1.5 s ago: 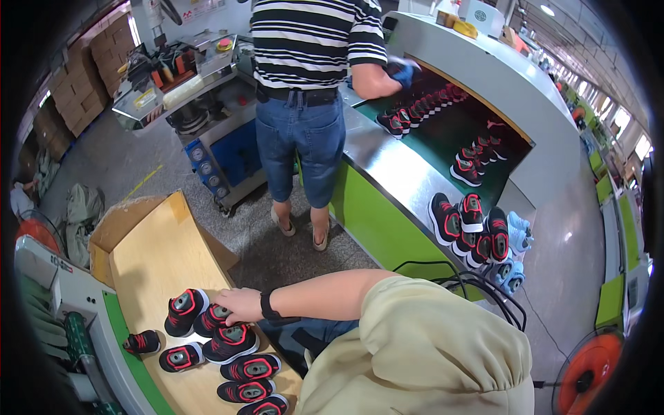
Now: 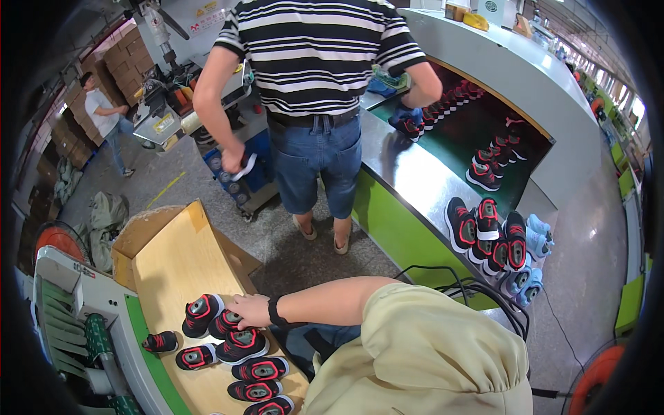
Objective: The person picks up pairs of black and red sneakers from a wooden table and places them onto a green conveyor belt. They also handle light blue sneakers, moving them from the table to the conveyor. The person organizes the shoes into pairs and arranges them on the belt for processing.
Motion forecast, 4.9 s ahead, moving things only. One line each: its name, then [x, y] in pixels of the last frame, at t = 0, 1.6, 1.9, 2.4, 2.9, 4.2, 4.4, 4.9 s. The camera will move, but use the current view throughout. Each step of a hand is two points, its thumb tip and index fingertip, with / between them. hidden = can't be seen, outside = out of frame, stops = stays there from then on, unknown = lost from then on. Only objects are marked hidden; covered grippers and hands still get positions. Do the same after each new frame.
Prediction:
black and red sneaker: hidden [170, 323] [176, 314] [151, 349] [199, 402] stops
black and red sneaker: hidden hidden hidden hidden [120, 260] [192, 270] [190, 274] [189, 275]
right hand: [241, 330]/[229, 310] [239, 310]/[242, 296] [171, 310]/[167, 287] [153, 348]/[141, 333] [212, 405]/[189, 396] [199, 252]/[190, 252] [200, 258]/[195, 261] [206, 277]/[194, 255]

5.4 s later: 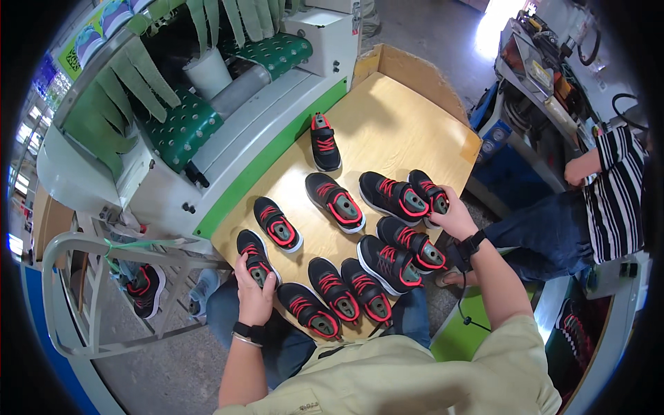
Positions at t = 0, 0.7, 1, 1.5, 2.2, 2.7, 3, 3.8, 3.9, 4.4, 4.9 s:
black and red sneaker: [254, 257] [263, 269] stops
black and red sneaker: [325, 142] [320, 146] [323, 154] [310, 157] stops
black and red sneaker: [278, 224] [278, 224] [278, 224] [278, 224] [278, 224] [278, 224] [278, 224] [278, 224] [278, 224] [270, 219] [214, 235]
black and red sneaker: [428, 195] [439, 207] [437, 208] [439, 206] [443, 182] [337, 138] [332, 148] stops
black and red sneaker: hidden [428, 145] [428, 145] [379, 158] [245, 230] [227, 301] [242, 272] [426, 236] [436, 229] [415, 236] [416, 237]
left hand: [273, 277]/[245, 256] [333, 142]/[307, 138] [297, 154]/[324, 137] [371, 172]/[366, 144] [231, 250]/[234, 222] [225, 325]/[219, 295] [247, 301]/[231, 264] [288, 251]/[271, 221] [263, 227]/[246, 206] [271, 223]/[253, 199] [208, 251]/[195, 217]
right hand: [432, 214]/[438, 189] [435, 233]/[452, 204] [435, 233]/[450, 203] [435, 231]/[451, 202] [451, 201]/[455, 175] [348, 146]/[343, 123] [366, 165]/[359, 144] [418, 269]/[437, 225] [428, 262]/[447, 222] [420, 269]/[418, 235] [419, 267]/[418, 235]

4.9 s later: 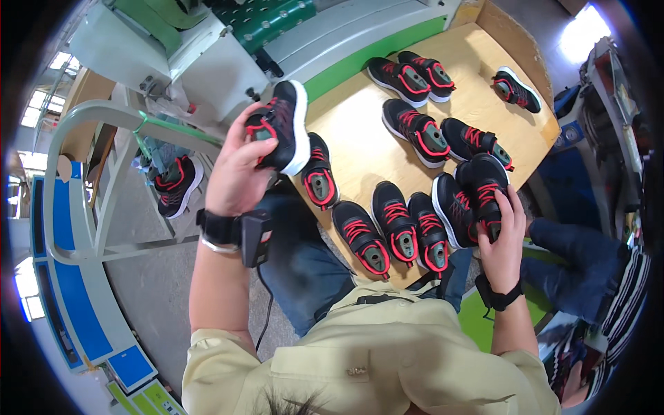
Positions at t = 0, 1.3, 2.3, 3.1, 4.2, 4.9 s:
black and red sneaker: [319, 171] [319, 171] [319, 171] [346, 123] hidden [322, 114]
black and red sneaker: [397, 81] [397, 81] [397, 81] [397, 81] [397, 81] [410, 72]
black and red sneaker: [278, 128] [390, 234] [394, 247] [402, 254] stops
black and red sneaker: [427, 75] [427, 75] [427, 75] [427, 75] [427, 75] [430, 51]
black and red sneaker: [485, 195] [488, 192] [540, 187] [541, 172] [508, 158] [510, 157]
left hand: [270, 142]/[260, 104] [391, 266]/[371, 225] [421, 285]/[415, 248] [336, 139]/[331, 114] [386, 79]/[426, 58] [399, 87]/[427, 41]
right hand: [486, 227]/[499, 191] [481, 226]/[495, 191] [539, 200]/[560, 181] [539, 178]/[557, 164] [501, 182]/[520, 157] [504, 179]/[523, 153]

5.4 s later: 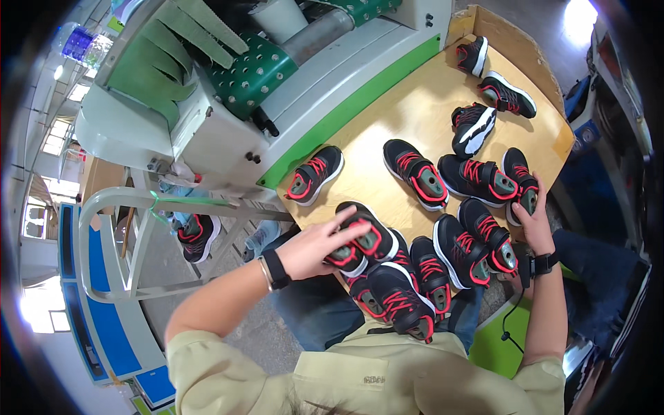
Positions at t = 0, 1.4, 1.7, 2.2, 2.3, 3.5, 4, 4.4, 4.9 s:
black and red sneaker: [415, 174] [415, 174] [415, 174] [427, 174] [433, 173] [445, 214] [440, 220] [434, 224] [427, 240]
black and red sneaker: [521, 184] [520, 166] [510, 171] stops
left hand: [332, 270]/[364, 226] [346, 248]/[342, 215] [346, 221]/[345, 198] [422, 193]/[425, 160] [438, 195]/[427, 155] [443, 244]/[438, 201] [438, 252]/[434, 208] [441, 259]/[435, 211] [434, 276]/[441, 220]
right hand: [515, 206]/[532, 172] [516, 191]/[533, 164] [509, 202]/[523, 168] [530, 234]/[538, 204] [516, 229]/[518, 196] [473, 225]/[477, 192] [472, 234]/[475, 202] [479, 236]/[472, 192] [469, 255]/[464, 207]

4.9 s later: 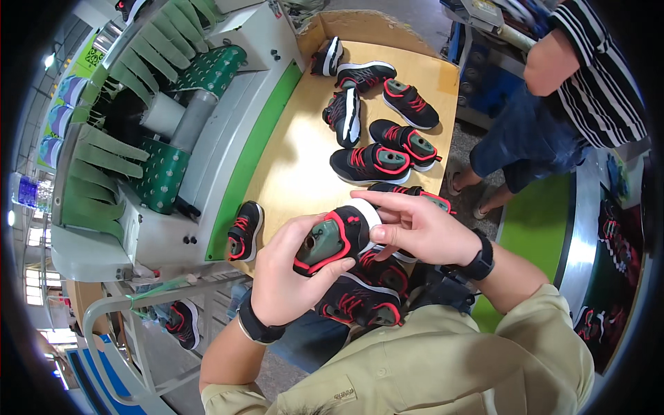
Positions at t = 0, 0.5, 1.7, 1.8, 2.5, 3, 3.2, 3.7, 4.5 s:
black and red sneaker: [245, 230] [245, 230] [245, 230] [244, 233] [235, 271] [219, 334] [183, 352] [150, 307] [117, 238]
black and red sneaker: [334, 238] [339, 245] [296, 194] stops
black and red sneaker: [411, 104] [411, 104] [372, 74] [355, 73] [304, 144] stops
black and red sneaker: hidden hidden hidden hidden hidden hidden [484, 107] [484, 107] [400, 102]
left hand: [348, 263]/[324, 217] [354, 273]/[332, 229] [240, 255]/[225, 243] [246, 251]/[227, 239] [249, 287]/[225, 266] [239, 350]/[209, 328] [204, 366]/[171, 340] [126, 225]/[111, 214] [156, 248]/[133, 225]
right hand: [370, 230]/[351, 194] [373, 241]/[355, 207] [381, 84]/[366, 54] [364, 82]/[345, 50] [370, 174]/[342, 150] [409, 231]/[389, 204] [405, 237]/[385, 211] [417, 243]/[400, 214] [412, 106]/[414, 99]

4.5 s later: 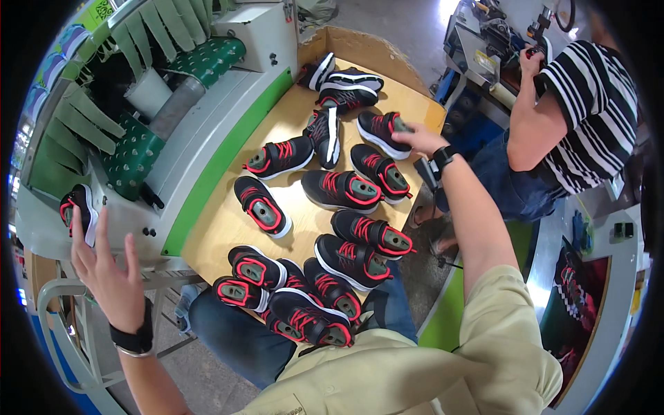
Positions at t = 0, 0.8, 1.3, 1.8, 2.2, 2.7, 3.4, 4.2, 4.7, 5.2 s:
black and red sneaker: [241, 294] [241, 294] [241, 294] [241, 294] [241, 294] [241, 294] [241, 296] [242, 298] [196, 287] [228, 269]
black and red sneaker: [257, 268] [257, 268] [257, 268] [257, 268] [257, 268] [257, 268] [257, 268] [256, 268] [252, 240] [326, 225]
black and red sneaker: [384, 133] [229, 244] [200, 282] [193, 272] [209, 212] [226, 207] [234, 204] stops
left hand: [119, 235]/[100, 206] [207, 265]/[195, 230] [193, 292]/[176, 274] [192, 279]/[175, 259] [211, 208]/[191, 196] [230, 206]/[215, 196] [241, 266]/[214, 249] [264, 294]/[216, 288] [231, 308]/[184, 281] [257, 287]/[211, 267]
right hand: [394, 138]/[397, 131] [436, 190]/[437, 168] [390, 252]/[392, 221] [394, 249]/[396, 219] [393, 253]/[395, 221] [387, 253]/[391, 221] [370, 241]/[377, 211] [271, 284]/[258, 243] [268, 254]/[251, 213] [345, 236]/[342, 197]

